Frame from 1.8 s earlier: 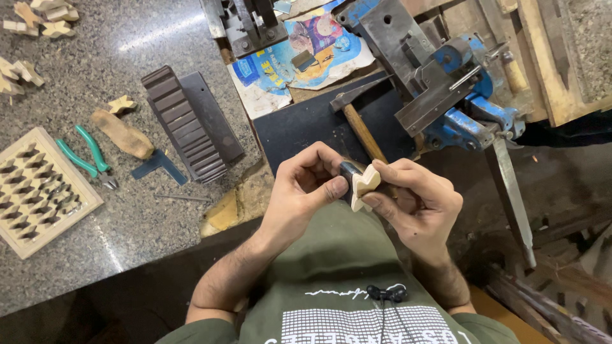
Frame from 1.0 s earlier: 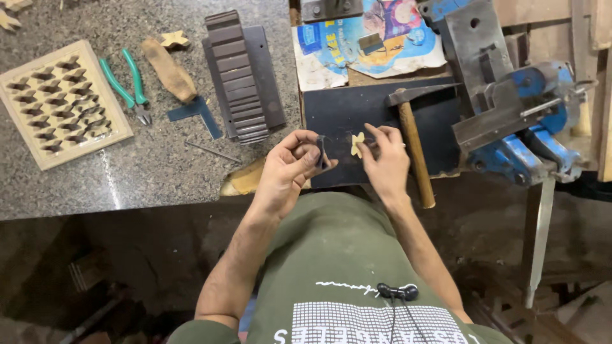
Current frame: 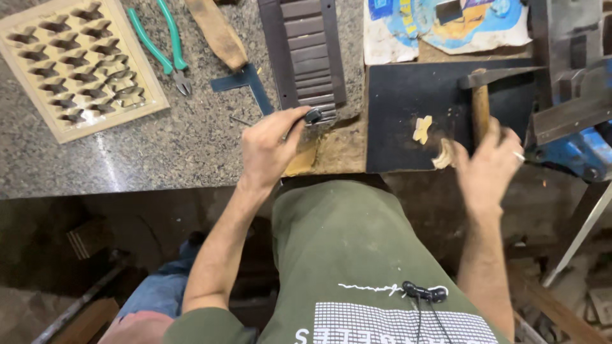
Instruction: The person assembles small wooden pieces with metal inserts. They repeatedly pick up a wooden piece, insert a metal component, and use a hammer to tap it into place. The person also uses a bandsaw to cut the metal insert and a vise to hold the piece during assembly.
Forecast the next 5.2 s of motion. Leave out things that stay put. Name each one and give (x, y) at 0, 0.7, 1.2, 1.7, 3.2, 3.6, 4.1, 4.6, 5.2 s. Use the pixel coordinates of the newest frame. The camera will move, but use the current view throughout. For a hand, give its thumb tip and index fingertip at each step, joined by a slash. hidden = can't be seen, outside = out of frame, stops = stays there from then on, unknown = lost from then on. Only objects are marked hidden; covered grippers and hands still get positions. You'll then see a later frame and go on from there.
bent dark metal strip: (312, 117) (301, 112) (306, 95) (307, 89) (286, 90) (285, 89) (292, 88) (290, 93) (342, 108)
wooden-handled hammer: (482, 119) (426, 130) (427, 126) (415, 163) (339, 174) (336, 173) (352, 203) (399, 157) (435, 107)
left hand: (302, 122)/(304, 108) (298, 119)/(307, 99) (301, 103)/(298, 92) (302, 99)/(299, 88) (296, 105)/(276, 74) (296, 109)/(277, 72) (299, 107)/(277, 71) (292, 105)/(283, 95) (314, 138)/(323, 119)
right hand: (458, 146)/(494, 121) (416, 162)/(435, 156) (408, 165)/(420, 160) (396, 211)/(422, 193) (331, 226)/(351, 198) (327, 223)/(344, 195) (319, 222)/(339, 195) (381, 209)/(405, 186) (370, 142)/(377, 122)

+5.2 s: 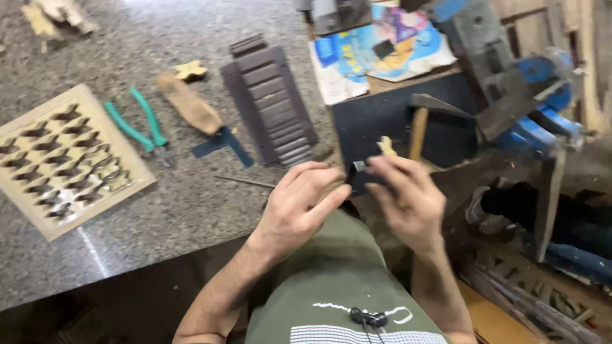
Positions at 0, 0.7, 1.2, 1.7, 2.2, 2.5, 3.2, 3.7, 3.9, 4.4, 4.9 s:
X-shaped wooden piece: (386, 147) (364, 137) (406, 165) (402, 190) (403, 209) (393, 214) (388, 214) (391, 225) (389, 233) (392, 235) (395, 201)
bent dark metal strip: (356, 171) (377, 177) (382, 188) (402, 190) (413, 211) (400, 208) (388, 207) (405, 221) (400, 227) (402, 227) (427, 193)
left hand: (334, 201)/(343, 186) (373, 181)/(365, 168) (375, 189)/(372, 175) (395, 198)/(395, 180) (396, 209)/(407, 201) (378, 208)/(397, 203) (389, 216)/(391, 194) (396, 219)/(403, 212) (390, 223)/(399, 219) (384, 224)/(403, 222) (425, 205)/(428, 175)
right hand: (378, 187)/(382, 170) (377, 152)/(380, 134) (424, 176)/(418, 155) (429, 210)/(433, 179) (429, 223)/(438, 196) (430, 225)/(438, 202) (433, 225)/(449, 200) (430, 232)/(440, 208) (431, 238)/(437, 216) (428, 239)/(435, 217) (424, 212)/(429, 186)

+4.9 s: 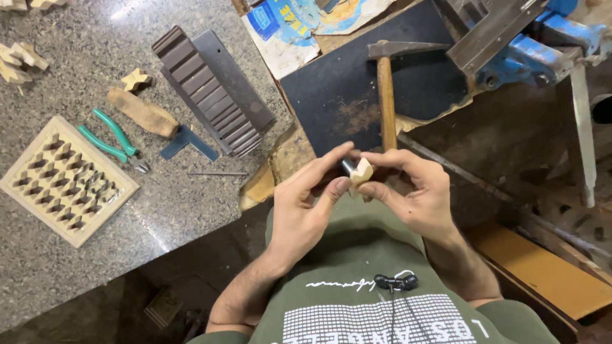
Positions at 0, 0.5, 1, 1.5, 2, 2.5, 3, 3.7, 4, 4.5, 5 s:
X-shaped wooden piece: (361, 174) (352, 159) (355, 145) (311, 104) (315, 105) (314, 109) (319, 108) (316, 105) (312, 125) (348, 173) (369, 197)
bent dark metal strip: (348, 167) (345, 147) (346, 137) hidden hidden hidden hidden hidden hidden (354, 157) (377, 180)
wooden-handled hammer: (386, 97) (386, 97) (386, 97) (386, 97) (386, 98) (315, 100) (317, 121) (395, 83) (384, 115) (360, 114) (383, 96)
left hand: (348, 183)/(347, 146) (358, 178)/(350, 133) (353, 166)/(346, 122) (313, 115)/(305, 95) (317, 116)/(297, 92) (319, 115)/(293, 88) (320, 116)/(293, 90) (317, 115)/(295, 92) (305, 137)/(279, 109) (340, 175)/(312, 152) (342, 197)/(340, 170)
right hand: (364, 189)/(366, 157) (357, 173)/(362, 145) (358, 156)/(359, 135) (336, 104)/(343, 96) (370, 107)/(381, 87) (294, 90)/(311, 105) (287, 98)/(305, 112) (377, 62)/(385, 80) (366, 116)/(381, 105) (379, 123)/(380, 114) (387, 150)/(390, 142)

